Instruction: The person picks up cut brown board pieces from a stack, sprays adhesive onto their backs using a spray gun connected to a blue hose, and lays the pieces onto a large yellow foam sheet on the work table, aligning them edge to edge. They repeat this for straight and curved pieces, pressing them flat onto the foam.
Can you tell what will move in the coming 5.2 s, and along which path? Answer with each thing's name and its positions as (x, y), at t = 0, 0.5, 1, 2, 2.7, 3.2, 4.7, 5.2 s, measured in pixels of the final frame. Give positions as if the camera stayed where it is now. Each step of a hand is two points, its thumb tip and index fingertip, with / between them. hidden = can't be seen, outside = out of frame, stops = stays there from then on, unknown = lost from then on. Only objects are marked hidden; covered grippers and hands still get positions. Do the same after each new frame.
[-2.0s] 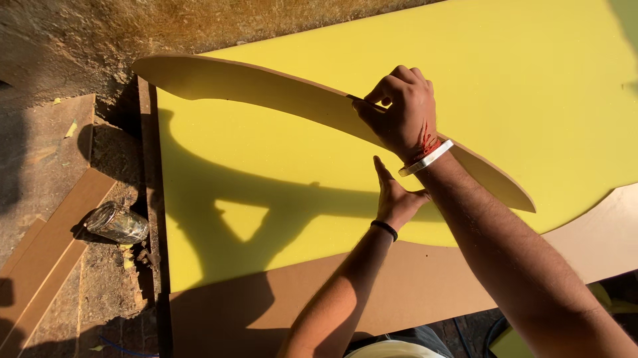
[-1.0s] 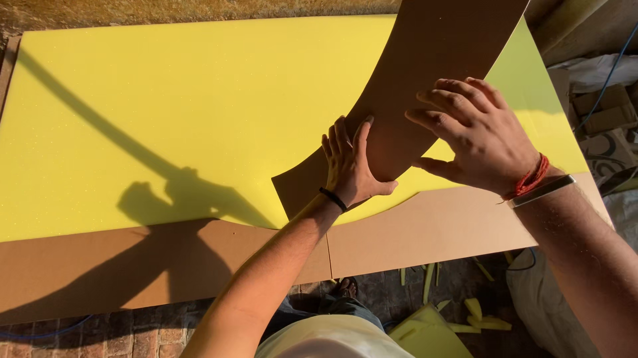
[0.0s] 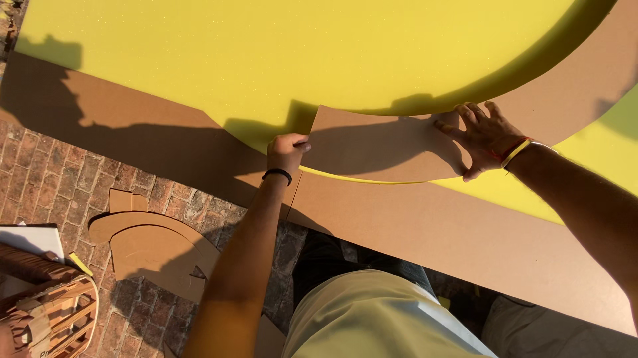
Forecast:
long curved brown board: (563, 99) (542, 103) (553, 108) (550, 116) (542, 126) (528, 134) (574, 86) (559, 101)
left hand: (310, 143)/(308, 134) (309, 152)/(306, 144) (306, 154)/(305, 149) (302, 152)/(309, 111) (303, 161)/(310, 118) (343, 156)/(340, 117) (362, 185)/(336, 160) (337, 203)/(328, 179)
right hand: (469, 182)/(440, 127) (462, 183)/(433, 130) (460, 187)/(432, 132) (458, 193)/(427, 130) (455, 202)/(425, 137) (449, 203)/(427, 142) (507, 149)/(519, 148) (352, 191)/(344, 157)

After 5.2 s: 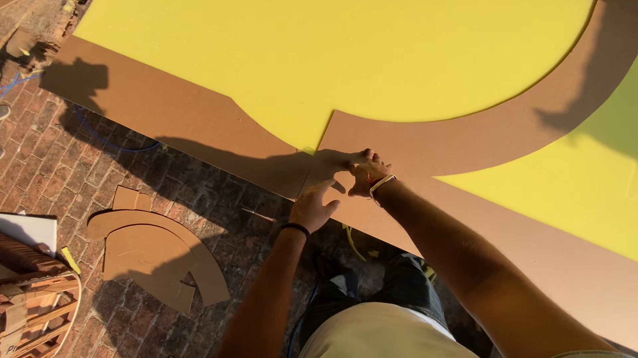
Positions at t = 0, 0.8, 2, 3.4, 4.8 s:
left hand: (338, 202)/(331, 180) (203, 153)/(204, 141) (24, 38)/(25, 33) outside/(6, 61) (33, 210)/(42, 212)
right hand: (352, 195)/(347, 164) (236, 134)/(241, 111) (64, 65)/(79, 53) outside/(22, 114) (30, 245)/(35, 251)

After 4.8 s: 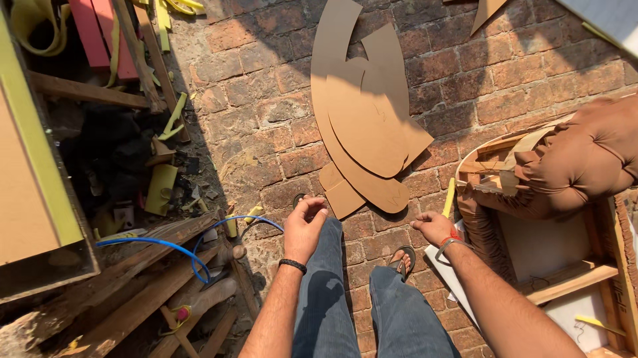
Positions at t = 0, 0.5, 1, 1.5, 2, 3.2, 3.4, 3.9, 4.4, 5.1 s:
long curved brown board with pen mark: (323, 114) (322, 126) (315, 129) (303, 152) (222, 144) outside outside outside stops
short curved brown board: (346, 117) (346, 117) (342, 124) (333, 110) (337, 79) hidden hidden hidden hidden hidden
blue air hose: (169, 245) (169, 245) (169, 245) (169, 245) (169, 245) (169, 245) (169, 245) (169, 245) (211, 223) (178, 100)
left hand: (325, 209)/(323, 201) (340, 213)/(340, 205) (342, 225)/(339, 221) (340, 233)/(339, 230) (267, 290)/(270, 273) outside outside outside outside outside
right hand: (412, 224)/(419, 220) (398, 203)/(409, 204) (405, 194)/(397, 206) (384, 240)/(366, 242) (283, 187)/(278, 185) outside outside outside outside outside

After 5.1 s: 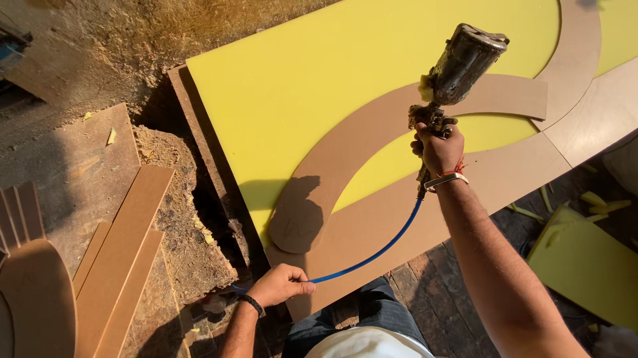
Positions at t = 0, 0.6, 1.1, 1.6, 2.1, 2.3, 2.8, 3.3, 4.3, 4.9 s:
metal spray gun with cup: (454, 85) (520, 64) outside (588, 93) (381, 139) (333, 166) (390, 144) (383, 147) (518, 90) (367, 151)
blue air hose: (364, 263) (395, 246) (445, 235) (434, 257) (364, 299) (349, 307) (376, 305) (366, 299) (432, 265) (370, 298)
left hand: (318, 285)/(311, 292) (349, 263)/(339, 267) (394, 239)/(381, 240) (370, 247)/(356, 243) (313, 286)/(301, 274) (299, 299)/(287, 285) (318, 284)/(308, 270) (329, 285)/(318, 271) (357, 261)/(344, 250) (325, 294)/(309, 280)
right hand: (416, 123)/(421, 126) (482, 104)/(484, 105) (595, 108)/(599, 112) (536, 132)/(534, 136) (387, 184)/(386, 181) (351, 208)/(352, 204) (393, 191)/(396, 171) (388, 195)/(382, 182) (482, 134)/(490, 121) (375, 198)/(373, 194)

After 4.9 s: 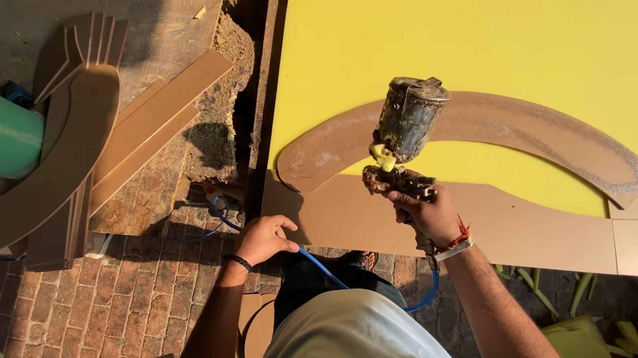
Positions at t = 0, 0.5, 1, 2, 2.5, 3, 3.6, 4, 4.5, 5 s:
long curved brown board with pen mark: (469, 117) (469, 117) (469, 117) (469, 117) (443, 128) (474, 113) (480, 107) (473, 126) (473, 139) (449, 138)
metal spray gun with cup: (404, 139) (347, 116) (246, 116) (247, 127) (233, 139) stops
blue air hose: (334, 277) (295, 281) (198, 229) (206, 219) (212, 216) (212, 216) (212, 216) (212, 216) hidden hidden
left hand: (297, 249)/(292, 230) (271, 260)/(272, 239) (255, 179)/(248, 163) (252, 189)/(246, 173) (285, 178)/(289, 184) (258, 153)/(267, 151) (229, 128)/(239, 127) (334, 139)/(333, 133) (433, 170)/(425, 165) (412, 168)/(395, 162)
right hand: (390, 193)/(391, 189) (354, 165)/(358, 152) (246, 166)/(272, 142) (319, 205)/(324, 198) (374, 221)/(379, 215) (509, 177)/(520, 171) (520, 139)/(528, 141) (511, 117)/(522, 119) (514, 117)/(520, 121) (491, 144)/(497, 148)

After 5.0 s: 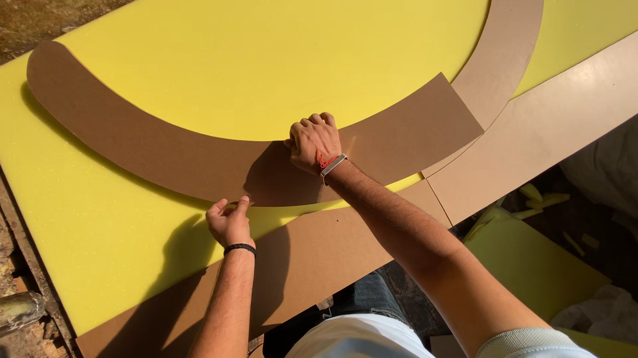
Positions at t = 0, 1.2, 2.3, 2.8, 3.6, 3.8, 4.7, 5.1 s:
long curved brown board with pen mark: (234, 171) (194, 135) (219, 150) (205, 149) (212, 149) (211, 152) (225, 157) (220, 161)
left hand: (245, 199)/(228, 200) (226, 196)/(216, 195) (228, 208)/(219, 209) (239, 200)/(226, 201) (254, 199)/(234, 198) (311, 230)/(293, 211) (299, 215)/(289, 196) (363, 195)/(355, 148)
right hand: (291, 141)/(299, 141) (280, 137)/(289, 141) (278, 152)/(287, 152) (287, 146)/(294, 142) (289, 141)/(296, 138) (291, 139)/(296, 136) (380, 132)/(388, 108) (419, 157)/(428, 107)

